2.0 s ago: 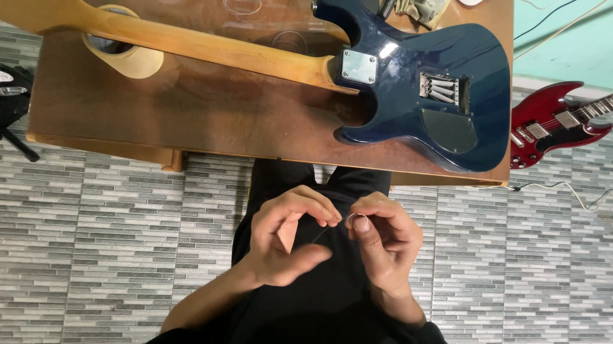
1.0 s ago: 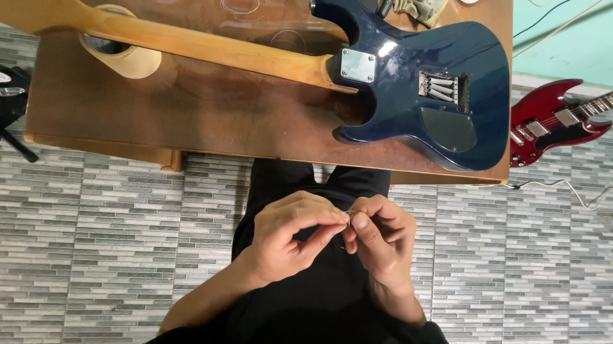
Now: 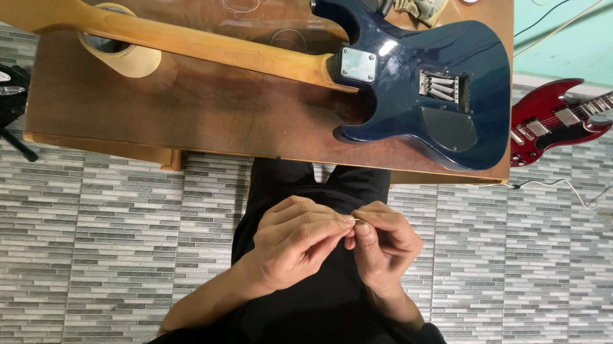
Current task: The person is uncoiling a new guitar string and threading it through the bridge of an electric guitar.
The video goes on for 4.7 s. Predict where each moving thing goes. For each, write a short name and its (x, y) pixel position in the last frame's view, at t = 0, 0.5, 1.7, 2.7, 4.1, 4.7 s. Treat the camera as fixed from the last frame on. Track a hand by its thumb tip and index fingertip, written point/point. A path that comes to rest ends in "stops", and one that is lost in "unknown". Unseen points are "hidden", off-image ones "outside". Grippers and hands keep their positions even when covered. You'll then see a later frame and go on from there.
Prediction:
thin metal guitar string: (356, 221) (357, 225) (356, 219) (343, 209) (348, 190) (340, 194)
left hand: (348, 225)/(345, 223) (350, 229)/(347, 226) (352, 226)/(348, 222) (337, 207)/(334, 197) (341, 193)/(342, 186) (325, 189)/(323, 175)
right hand: (358, 223)/(357, 221) (361, 227)/(357, 221) (364, 226)/(361, 222) (349, 203)/(346, 207) (351, 194)/(347, 192) (333, 212)/(332, 207)

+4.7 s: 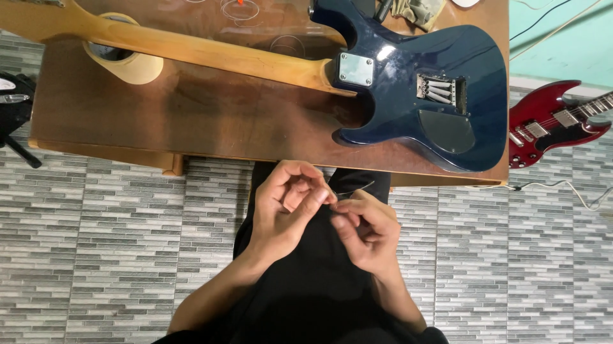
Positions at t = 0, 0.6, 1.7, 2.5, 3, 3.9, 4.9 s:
left hand: (324, 190)/(322, 177) (341, 219)/(343, 191) (303, 203)/(309, 211) (336, 211)/(344, 201) (307, 167)/(319, 167) (334, 203)/(337, 194) (337, 204)/(341, 204)
right hand: (332, 213)/(332, 208) (353, 206)/(347, 206) (362, 197)/(354, 204) (345, 202)/(339, 205) (340, 206)/(334, 204) (353, 191)/(346, 194) (353, 200)/(348, 204)

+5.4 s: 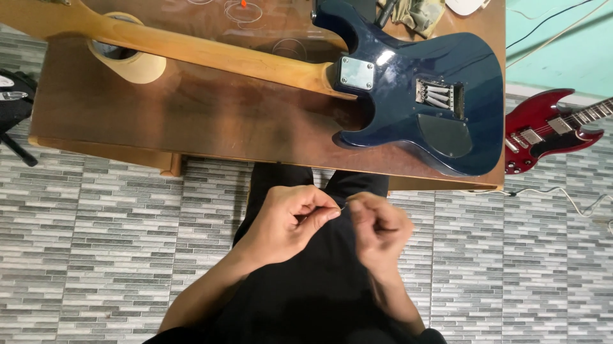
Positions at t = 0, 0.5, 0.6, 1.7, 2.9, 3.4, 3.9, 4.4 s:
thin metal guitar string: (344, 206) (334, 207) (330, 206) (325, 199) (343, 210) (348, 196) (340, 201) (344, 207)
left hand: (337, 208)/(339, 208) (325, 204)/(323, 208) (317, 196)/(314, 200) (296, 185)/(299, 185) (339, 211)/(340, 204) (336, 203)/(338, 201) (335, 206)/(336, 199) (322, 205)/(336, 212)
right hand: (354, 201)/(349, 206) (350, 212)/(348, 220) (347, 219)/(347, 231) (359, 213)/(353, 218) (352, 203)/(345, 202) (362, 191)/(357, 192) (338, 206)/(340, 195) (360, 209)/(363, 205)

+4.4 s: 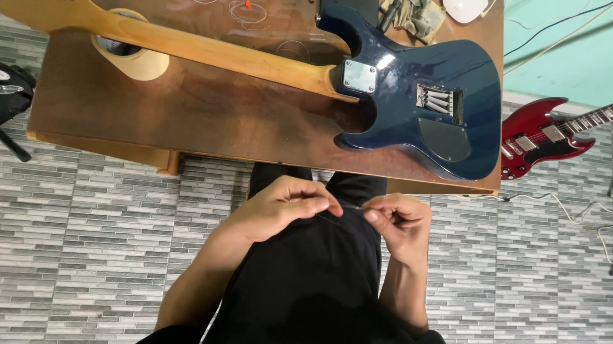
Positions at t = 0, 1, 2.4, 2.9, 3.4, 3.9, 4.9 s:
thin metal guitar string: (348, 207) (321, 203) (336, 194) (338, 201) (328, 207) (349, 200) (349, 220)
left hand: (327, 205)/(341, 212) (301, 208)/(306, 211) (323, 198)/(325, 203) (330, 196)/(331, 193) (329, 192)/(325, 192) (347, 206)/(348, 191) (343, 223)/(347, 218)
right hand: (363, 210)/(366, 207) (376, 188)/(370, 201) (387, 216)/(390, 200) (343, 202)/(341, 203) (330, 210)/(328, 209) (351, 201)/(350, 201) (353, 223)/(352, 221)

